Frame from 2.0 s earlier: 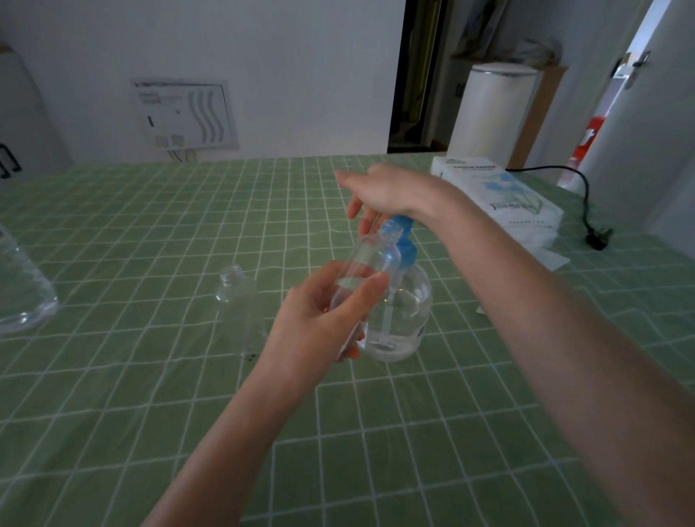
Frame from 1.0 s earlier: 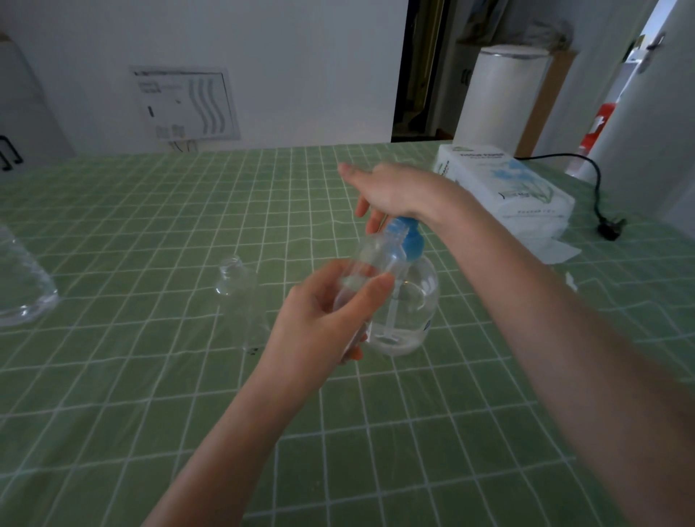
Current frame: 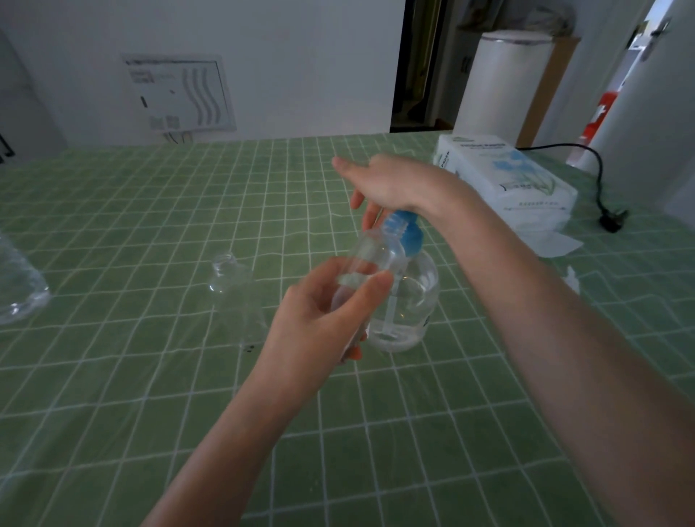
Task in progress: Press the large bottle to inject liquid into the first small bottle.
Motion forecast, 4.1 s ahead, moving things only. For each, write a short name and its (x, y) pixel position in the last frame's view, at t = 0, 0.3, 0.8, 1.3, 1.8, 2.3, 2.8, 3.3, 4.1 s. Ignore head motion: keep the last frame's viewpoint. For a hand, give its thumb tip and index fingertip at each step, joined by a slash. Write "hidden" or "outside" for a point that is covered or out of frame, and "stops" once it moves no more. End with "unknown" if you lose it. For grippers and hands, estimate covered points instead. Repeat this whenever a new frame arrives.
right hand: (333, 153)/(350, 204) (334, 143)/(350, 198) (332, 147)/(351, 195) (333, 160)/(350, 197) (332, 152)/(349, 208) (330, 146)/(350, 195) (329, 160)/(352, 205) (333, 162)/(354, 199) (332, 170)/(352, 210)

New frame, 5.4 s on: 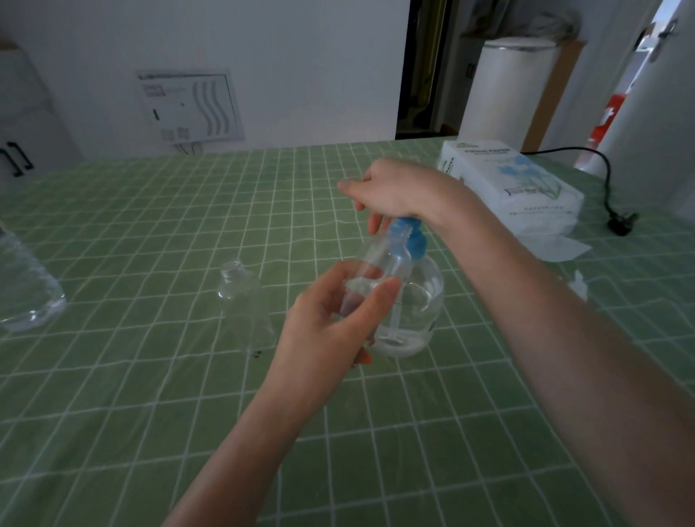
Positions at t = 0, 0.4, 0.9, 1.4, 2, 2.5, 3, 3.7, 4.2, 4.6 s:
right hand: (335, 179)/(354, 193) (335, 169)/(356, 197) (334, 186)/(354, 196) (335, 183)/(356, 203) (333, 178)/(354, 199) (339, 181)/(358, 196) (344, 197)/(358, 202) (337, 194)/(355, 201) (338, 186)/(356, 205) (338, 185)/(354, 200)

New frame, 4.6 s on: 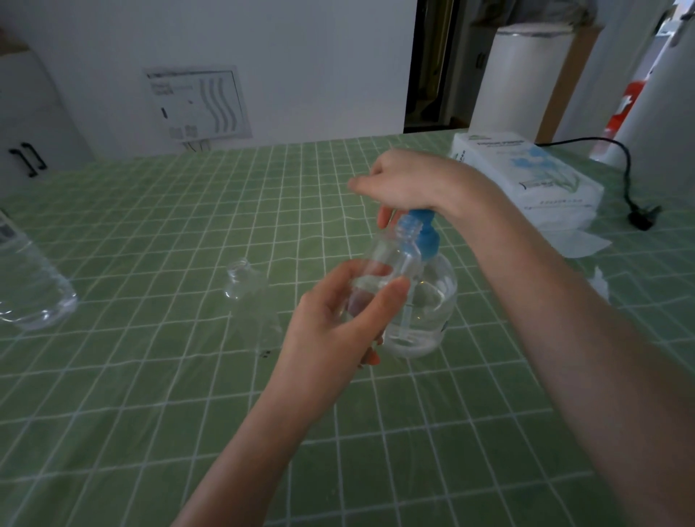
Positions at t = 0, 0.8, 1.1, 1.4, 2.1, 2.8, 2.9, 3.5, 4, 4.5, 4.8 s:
right hand: (346, 181)/(363, 196) (345, 183)/(362, 197) (347, 180)/(364, 196) (347, 191)/(365, 203) (347, 193)/(364, 205) (348, 162)/(363, 193) (345, 162)/(358, 197) (343, 168)/(358, 208) (346, 180)/(363, 208) (353, 200)/(363, 223) (348, 184)/(363, 206)

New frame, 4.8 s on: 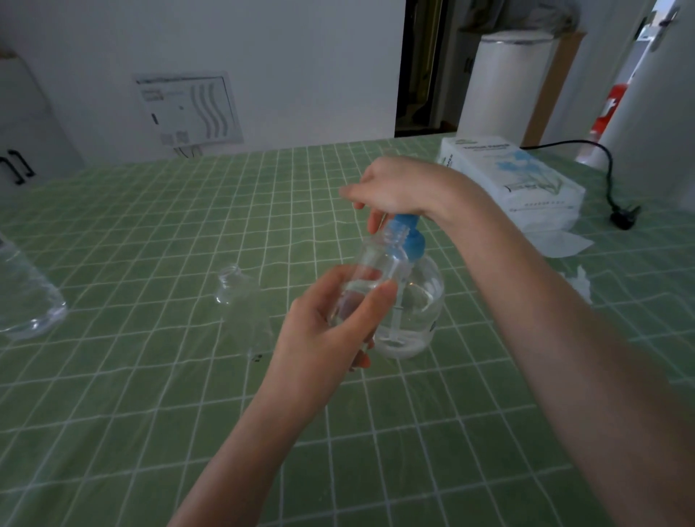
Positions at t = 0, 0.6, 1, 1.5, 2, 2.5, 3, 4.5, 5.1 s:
right hand: (336, 189)/(352, 210) (338, 199)/(354, 207) (337, 190)/(355, 198) (341, 187)/(358, 204) (348, 202)/(359, 210) (340, 189)/(357, 189) (340, 184)/(357, 193) (335, 176)/(360, 192) (337, 192)/(358, 193)

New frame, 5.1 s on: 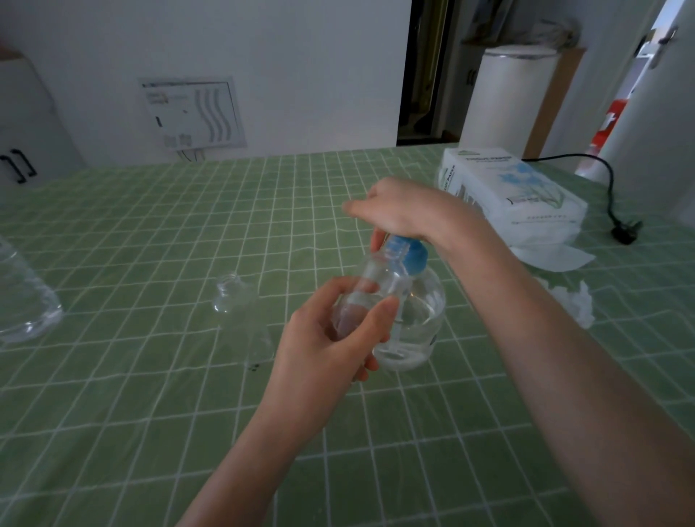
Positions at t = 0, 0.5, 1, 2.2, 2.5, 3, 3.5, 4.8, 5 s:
right hand: (340, 201)/(360, 203) (344, 195)/(357, 216) (342, 190)/(357, 213) (349, 211)/(360, 230) (347, 194)/(359, 212) (348, 210)/(359, 223) (346, 199)/(357, 222) (352, 210)/(360, 226) (359, 205)/(372, 228)

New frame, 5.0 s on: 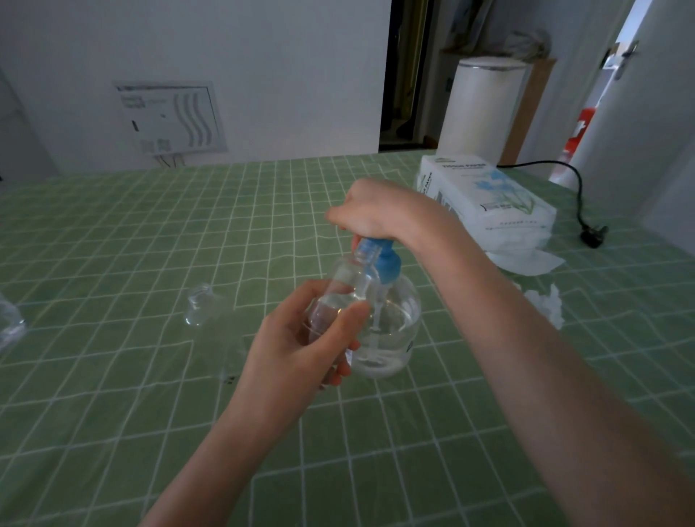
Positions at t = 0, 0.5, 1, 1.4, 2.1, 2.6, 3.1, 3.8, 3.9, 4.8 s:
right hand: (334, 214)/(347, 236) (333, 223)/(339, 241) (326, 212)/(337, 230) (325, 207)/(333, 216) (324, 208)/(332, 217) (323, 218)/(333, 229) (322, 210)/(335, 223) (320, 208)/(334, 222) (322, 210)/(335, 222) (326, 218)/(337, 231)

